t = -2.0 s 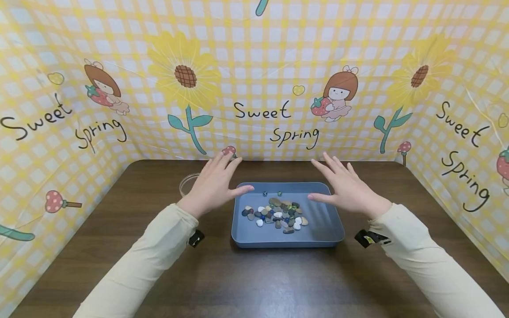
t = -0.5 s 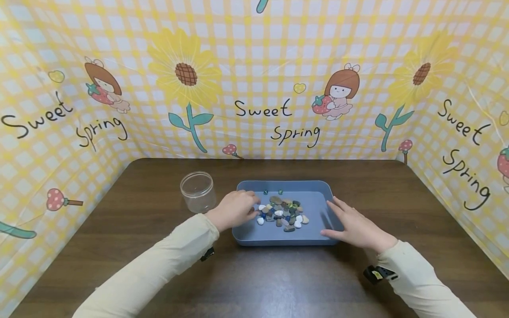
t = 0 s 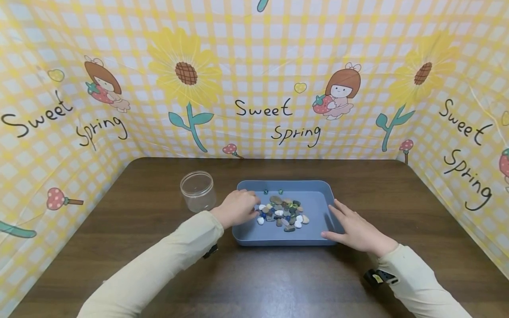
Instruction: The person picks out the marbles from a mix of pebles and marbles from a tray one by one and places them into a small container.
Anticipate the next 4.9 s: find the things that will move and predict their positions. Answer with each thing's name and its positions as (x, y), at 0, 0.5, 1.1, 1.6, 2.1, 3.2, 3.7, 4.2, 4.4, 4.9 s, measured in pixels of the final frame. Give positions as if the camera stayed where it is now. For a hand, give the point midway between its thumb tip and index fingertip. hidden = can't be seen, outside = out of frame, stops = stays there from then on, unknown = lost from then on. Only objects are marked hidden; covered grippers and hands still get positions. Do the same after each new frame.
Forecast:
dark glass marble: hidden hidden hidden hidden hidden (262, 199) (264, 194) (263, 187) (259, 182) (231, 167)
left hand: (250, 209) (247, 209) (245, 208) (244, 208) (245, 208) (253, 200) (256, 195) (255, 188) (251, 183) (223, 168)

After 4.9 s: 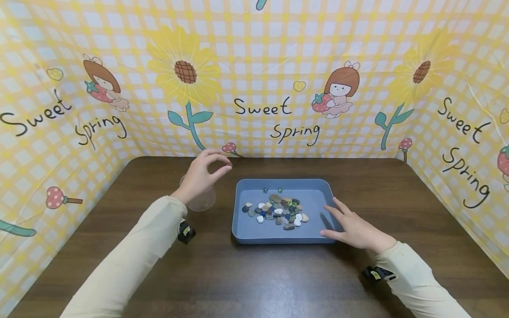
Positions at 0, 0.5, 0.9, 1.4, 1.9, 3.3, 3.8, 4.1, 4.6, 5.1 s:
dark glass marble: (231, 165) (207, 166) (199, 171) (198, 176) (199, 175) hidden (206, 205) stops
left hand: (223, 167) (200, 167) (192, 173) (190, 177) (191, 174) (267, 179) (271, 191) (270, 193) (269, 199) (269, 201)

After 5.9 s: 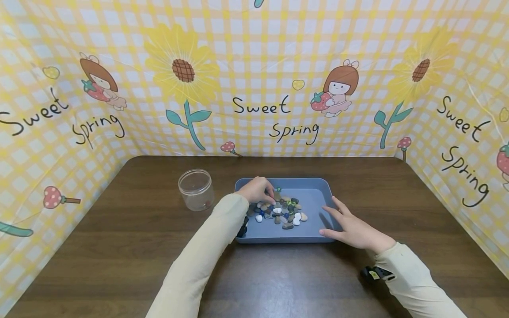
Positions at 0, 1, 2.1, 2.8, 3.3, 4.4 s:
green glass marble: (275, 201) (280, 188) (256, 166) (220, 164) (204, 169) (203, 175)
left hand: (267, 201) (271, 188) (248, 167) (213, 165) (196, 169) (195, 175)

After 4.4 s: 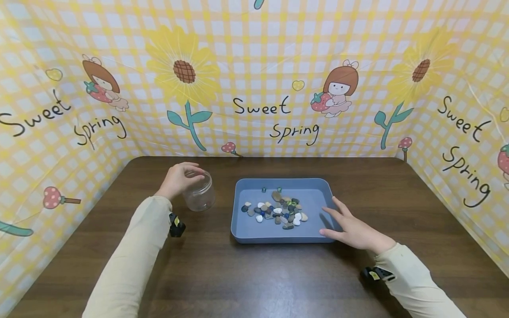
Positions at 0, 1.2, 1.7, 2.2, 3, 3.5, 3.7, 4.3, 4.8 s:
left hand: (196, 175) (264, 173) (278, 182) (278, 191) (276, 200) (275, 200) (275, 200) (276, 200) (275, 195)

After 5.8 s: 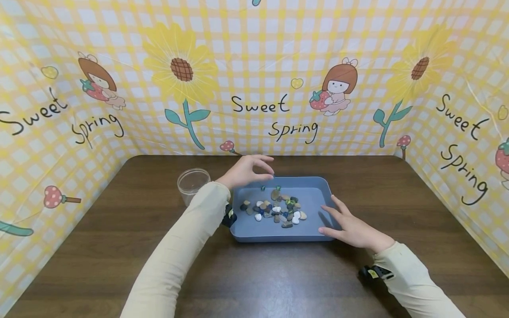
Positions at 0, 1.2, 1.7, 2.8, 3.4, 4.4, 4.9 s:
green glass marble: (273, 176) (214, 168) (197, 172) (196, 179) (199, 178) hidden hidden
left hand: (263, 176) (206, 169) (191, 173) (189, 181) (192, 179) (257, 168) (259, 180)

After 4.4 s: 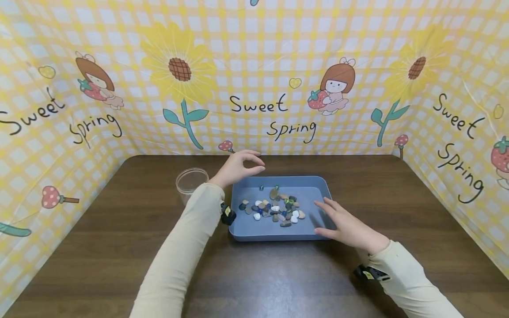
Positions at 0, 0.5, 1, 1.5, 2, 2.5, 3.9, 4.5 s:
teal glass marble: (261, 187) (261, 187) (261, 187) (262, 187) (262, 185) (265, 176) (238, 160) (208, 160)
left hand: (255, 167) (257, 180) (255, 184) (255, 187) (254, 186) (257, 176) (230, 160) (201, 162)

